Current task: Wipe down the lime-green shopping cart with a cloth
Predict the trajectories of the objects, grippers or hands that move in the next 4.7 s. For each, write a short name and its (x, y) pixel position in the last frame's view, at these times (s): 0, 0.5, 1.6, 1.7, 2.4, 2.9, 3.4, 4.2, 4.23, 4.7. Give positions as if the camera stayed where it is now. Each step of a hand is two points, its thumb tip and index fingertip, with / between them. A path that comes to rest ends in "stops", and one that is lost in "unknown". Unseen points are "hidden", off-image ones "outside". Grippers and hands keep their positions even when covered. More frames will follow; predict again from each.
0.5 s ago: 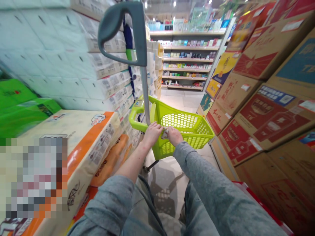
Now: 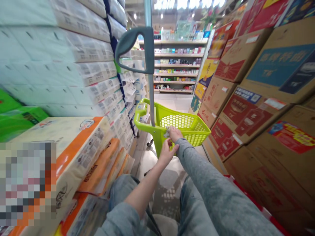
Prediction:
crumpled grey-white cloth: (168, 132) (170, 133) (187, 123) (183, 123) (185, 133) (174, 130) (183, 134) (172, 140) (173, 141) (189, 138)
left hand: (176, 144)/(174, 140) (215, 177)/(217, 177) unknown
right hand: (168, 131)/(169, 130) (170, 131)/(169, 131) (191, 120)/(189, 119) (185, 121)/(183, 119) (187, 134)/(185, 130) (177, 136)/(175, 127) (178, 136)/(181, 131) (172, 148)/(170, 141) (174, 147)/(172, 141) (192, 138)/(191, 136)

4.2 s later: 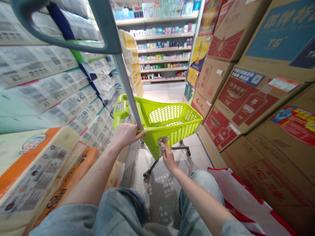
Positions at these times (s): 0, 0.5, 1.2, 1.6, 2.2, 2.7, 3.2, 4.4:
crumpled grey-white cloth: (162, 142) (181, 135) (179, 135) (178, 138) (169, 144) (170, 141) (164, 141) (152, 128)
right hand: (164, 149)/(162, 142) (184, 136)/(183, 132) (182, 134)/(181, 134) (180, 133)/(179, 133) (171, 142)/(170, 142) (169, 142)/(170, 136) (164, 141)/(164, 137) (156, 132)/(151, 125)

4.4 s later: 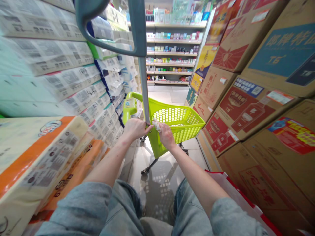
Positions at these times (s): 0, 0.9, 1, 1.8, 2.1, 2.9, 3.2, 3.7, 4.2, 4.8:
crumpled grey-white cloth: (157, 126) (161, 128) (162, 129) (192, 126) (192, 126) (179, 141) (193, 137) (183, 141) (174, 147) (166, 150)
left hand: (154, 125)/(144, 127) (159, 137)/(161, 130) (159, 136)/(160, 129) (164, 131)/(162, 130) (166, 130)/(161, 131) (165, 130)/(161, 130) (165, 130)/(161, 131) stops
right hand: (161, 130)/(157, 123) (166, 131)/(163, 128) (166, 132)/(163, 128) (196, 128)/(193, 125) (194, 132)/(192, 125) (181, 141)/(180, 141) (192, 140)/(193, 137) (183, 142)/(182, 142) (174, 148)/(172, 146) (164, 155)/(164, 151)

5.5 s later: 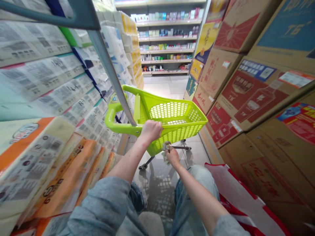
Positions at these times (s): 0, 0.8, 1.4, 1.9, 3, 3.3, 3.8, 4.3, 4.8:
lime-green shopping cart: (159, 121) (159, 120) (158, 121) (156, 121) (155, 122) (154, 126) (156, 126) (157, 127) (160, 129)
crumpled grey-white cloth: (167, 148) (163, 122) (190, 122) (161, 126) (161, 131) (163, 129) (148, 126) (150, 128) (167, 132)
left hand: (162, 128)/(158, 128) (161, 130)/(160, 131) (161, 130)/(157, 131) (159, 130)/(157, 129) (158, 133)/(161, 128) (128, 134)/(131, 127) (130, 128)/(128, 128) (131, 131)/(130, 130) (135, 133)/(134, 131)
right hand: (167, 150)/(166, 148) (167, 128)/(164, 121) (193, 127)/(191, 118) (162, 130)/(160, 124) (161, 130)/(160, 124) (164, 129)/(163, 124) (148, 131)/(147, 122) (153, 133)/(152, 124) (164, 136)/(165, 132)

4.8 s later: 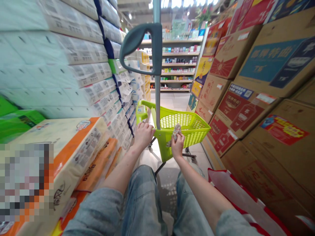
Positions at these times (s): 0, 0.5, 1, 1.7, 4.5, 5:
lime-green shopping cart: (172, 128) (172, 129) (171, 127) (171, 126) (167, 120) (168, 119)
crumpled grey-white cloth: (176, 133) (170, 133) (175, 136) (166, 140) (172, 144) (174, 139)
left hand: (155, 129)/(153, 129) (156, 130)/(154, 130) (159, 134)/(158, 131) (157, 132)/(157, 129) (162, 128)/(162, 127) (165, 128)/(164, 127)
right hand: (173, 136)/(174, 134) (168, 138)/(165, 133) (174, 136)/(173, 134) (163, 144)/(165, 139) (165, 144)/(165, 146) unknown

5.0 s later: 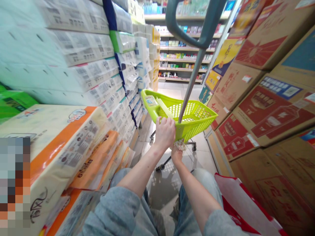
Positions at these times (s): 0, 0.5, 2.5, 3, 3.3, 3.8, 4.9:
crumpled grey-white cloth: (182, 139) (186, 133) (204, 93) (206, 66) (198, 92) (188, 124) (192, 125)
left hand: (175, 128)/(174, 125) (176, 128)/(175, 125) (179, 135)/(172, 131) (179, 136)/(172, 132) (179, 137)/(172, 132) (179, 136)/(173, 131) (183, 134)/(177, 131)

